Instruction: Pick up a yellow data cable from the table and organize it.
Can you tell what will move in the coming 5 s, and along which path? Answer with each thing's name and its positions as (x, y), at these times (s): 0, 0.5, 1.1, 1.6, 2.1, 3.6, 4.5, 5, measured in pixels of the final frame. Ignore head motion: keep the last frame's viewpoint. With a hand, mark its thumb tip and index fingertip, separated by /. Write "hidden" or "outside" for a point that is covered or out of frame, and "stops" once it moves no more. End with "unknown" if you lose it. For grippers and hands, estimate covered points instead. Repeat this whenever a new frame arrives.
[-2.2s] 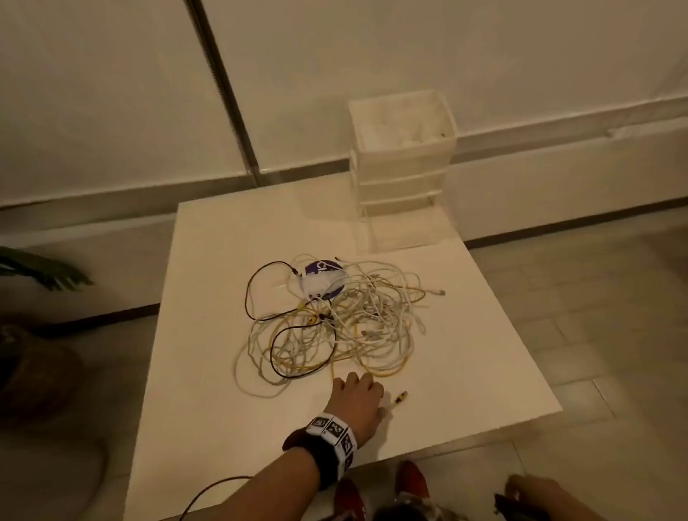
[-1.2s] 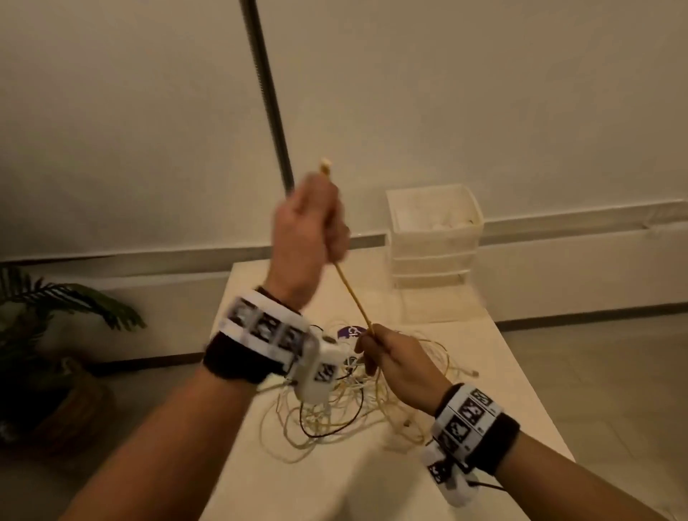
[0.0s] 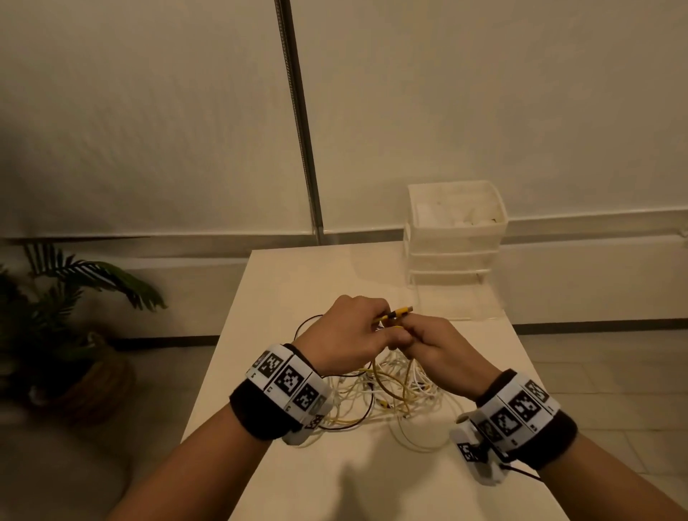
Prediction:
yellow data cable: (385, 371) (323, 258) (383, 305) (358, 407) (374, 432) (387, 362) (255, 286) (331, 413)
white data cable: (439, 360) (439, 360) (439, 360) (439, 360) (439, 360) (431, 249) (316, 278) (399, 306)
left hand: (410, 332)/(384, 333) (250, 206)/(245, 213) (369, 276)/(360, 294) (298, 271)/(311, 294) (314, 281)/(326, 306) (358, 217)/(386, 215) (223, 148)/(243, 178) (386, 263)/(375, 283)
right hand: (397, 335)/(383, 343) (405, 337)/(400, 350) (409, 333)/(391, 340) unknown

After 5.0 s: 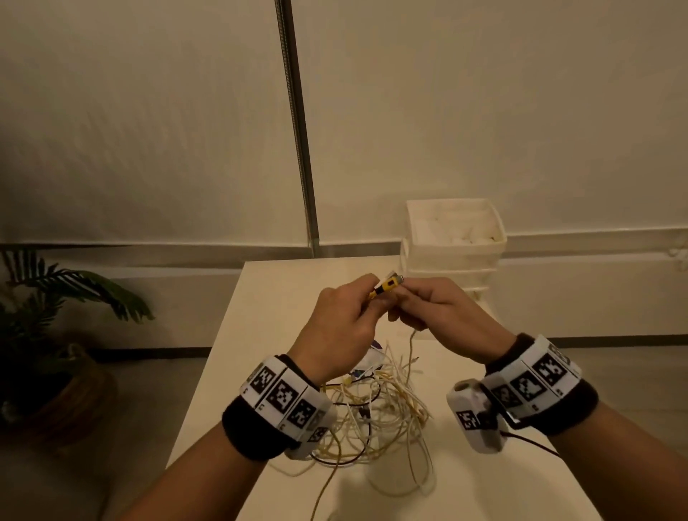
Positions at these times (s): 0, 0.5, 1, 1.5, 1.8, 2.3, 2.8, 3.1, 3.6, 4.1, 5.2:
yellow data cable: (335, 457) (319, 359) (329, 460) (357, 439) (349, 434) (330, 389) (330, 425) (341, 429) (328, 433) (317, 435) (314, 448)
white data cable: (412, 344) (340, 265) (409, 298) (413, 263) (422, 287) (356, 249) (410, 290) (368, 269) (387, 258) (401, 241) (416, 227)
left hand: (393, 291)/(382, 312) (264, 173)/(282, 195) (370, 277)/(378, 238) (369, 221)/(343, 255) (366, 239)/(369, 196) (274, 164)/(288, 169) (359, 247)/(374, 235) (334, 214)/(340, 233) (316, 235)/(322, 254) (332, 253)/(336, 262) (375, 321)/(374, 316)
right hand: (395, 287)/(389, 313) (391, 318)/(387, 339) (382, 248)/(384, 272) (400, 202)/(394, 227) (400, 209)/(393, 234) (387, 291)/(382, 315) (386, 232)/(382, 261) (372, 293)/(370, 314) (385, 290)/(374, 301) (390, 288)/(381, 298) (446, 241)/(431, 252)

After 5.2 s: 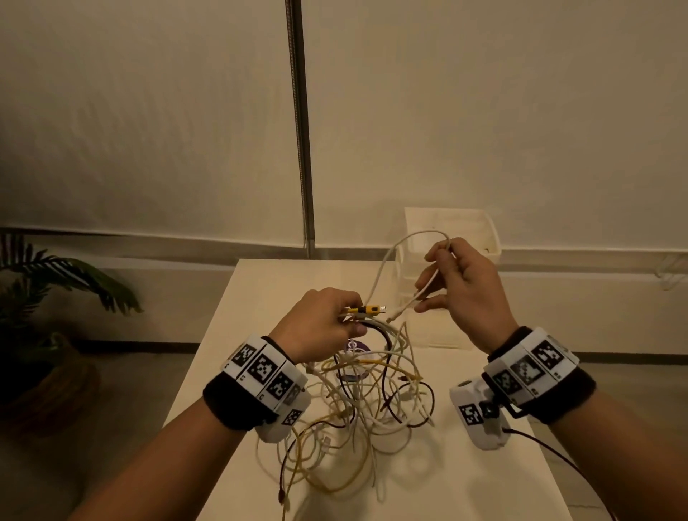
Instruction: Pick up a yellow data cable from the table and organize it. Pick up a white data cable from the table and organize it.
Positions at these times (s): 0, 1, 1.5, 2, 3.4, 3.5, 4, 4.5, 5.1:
yellow data cable: (299, 451) hidden hidden hidden (259, 462) (289, 454) (345, 448) (287, 459) outside
white data cable: (414, 234) hidden hidden hidden (269, 454) (281, 455) (338, 455) (281, 473) hidden
white data cable with blue USB plug: hidden hidden hidden (352, 419) (391, 359) (391, 361) (379, 377) (335, 376) (398, 378)

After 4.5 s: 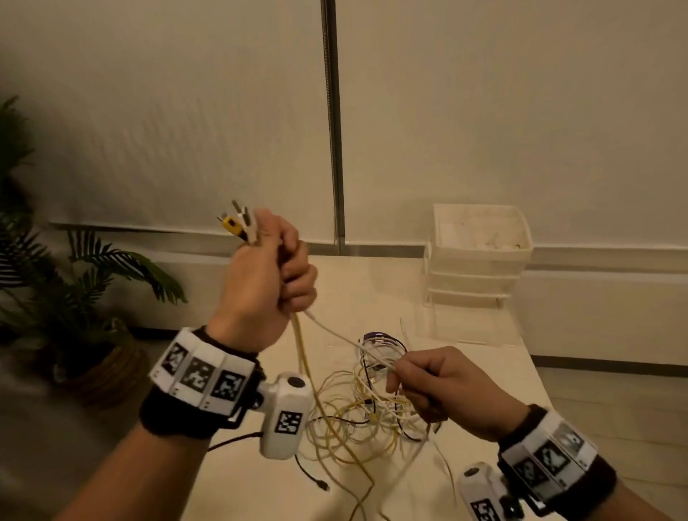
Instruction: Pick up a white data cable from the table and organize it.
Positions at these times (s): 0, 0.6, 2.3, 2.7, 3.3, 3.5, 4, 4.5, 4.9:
yellow data cable: (317, 403) (328, 473) (259, 479) hidden hidden hidden (220, 492) (267, 442) (330, 384)
white data cable: (312, 414) hidden (252, 498) hidden hidden hidden (210, 487) hidden hidden
white data cable with blue USB plug: (360, 347) (419, 356) (337, 406) hidden hidden hidden (264, 489) (328, 447) (371, 440)
black data cable: (368, 392) (368, 392) (368, 392) (368, 392) (368, 392) (368, 392) (347, 401) (337, 377) (395, 342)
left hand: (267, 209)/(292, 250) (399, 340)/(415, 349) (255, 315)/(278, 314) unknown
right hand: (392, 360)/(387, 391) (416, 328)/(417, 358) (383, 504)/outside unknown

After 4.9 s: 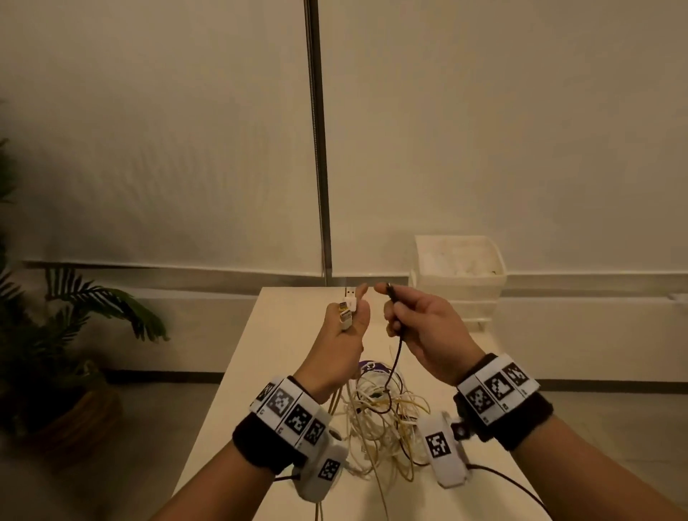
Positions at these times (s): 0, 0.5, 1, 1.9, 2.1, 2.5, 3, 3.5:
yellow data cable: (335, 406) (367, 413) (321, 340) (347, 394) (353, 419) (356, 402) (370, 394) (352, 394)
white data cable: hidden hidden (346, 441) (326, 426) (337, 444) (337, 436) (354, 424) (340, 431)
white data cable with blue USB plug: (374, 462) (399, 439) (365, 372) (351, 384) (363, 414) (363, 394) (370, 380) (356, 383)
black data cable: (396, 360) (401, 382) (357, 345) (368, 285) (390, 267) (381, 280) (376, 295) (387, 293)
left hand: (366, 299)/(371, 287) (396, 302)/(422, 317) (315, 222)/(329, 255) (323, 227)/(329, 222) (365, 291)/(374, 231) (385, 292)/(395, 277) (352, 243)/(365, 241) (358, 258)/(361, 243)
right hand: (396, 306)/(380, 290) (393, 318)/(407, 309) (399, 353)/(400, 372) (405, 347)/(403, 363) (407, 321)/(405, 337) (419, 313)/(415, 332) (395, 357)/(397, 374) (425, 322)/(420, 336)

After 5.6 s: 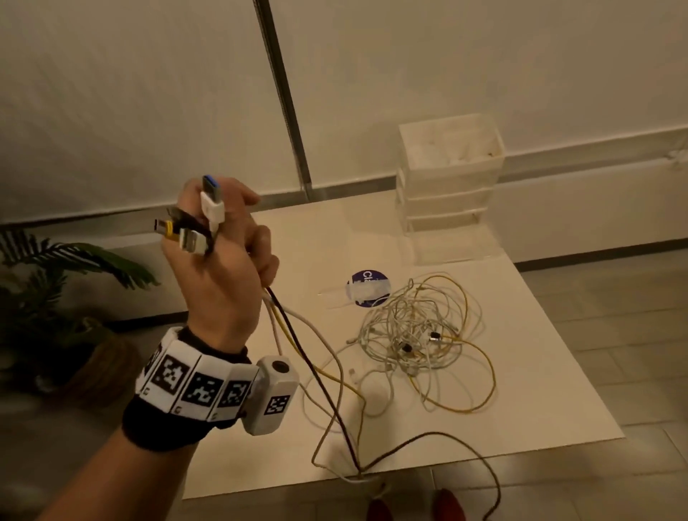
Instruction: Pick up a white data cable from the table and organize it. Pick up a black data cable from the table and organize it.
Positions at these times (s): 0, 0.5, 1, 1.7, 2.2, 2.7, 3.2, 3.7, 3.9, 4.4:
yellow data cable: hidden (275, 443) (246, 409) (320, 346) (380, 319) (328, 339) (365, 382) (339, 366) (334, 366) (346, 364)
white data cable with blue USB plug: hidden (284, 420) (279, 412) (357, 361) (405, 330) (326, 305) (388, 352) (358, 328) (346, 333) (358, 350)
black data cable: hidden (307, 479) (272, 451) (370, 373) (421, 338) (359, 354) (416, 334) (373, 317) (372, 316) (380, 329)
white data cable: (382, 381) (382, 381) (367, 378) (396, 270) (409, 273) (388, 258) (425, 276) (383, 201) (392, 198) (407, 187)

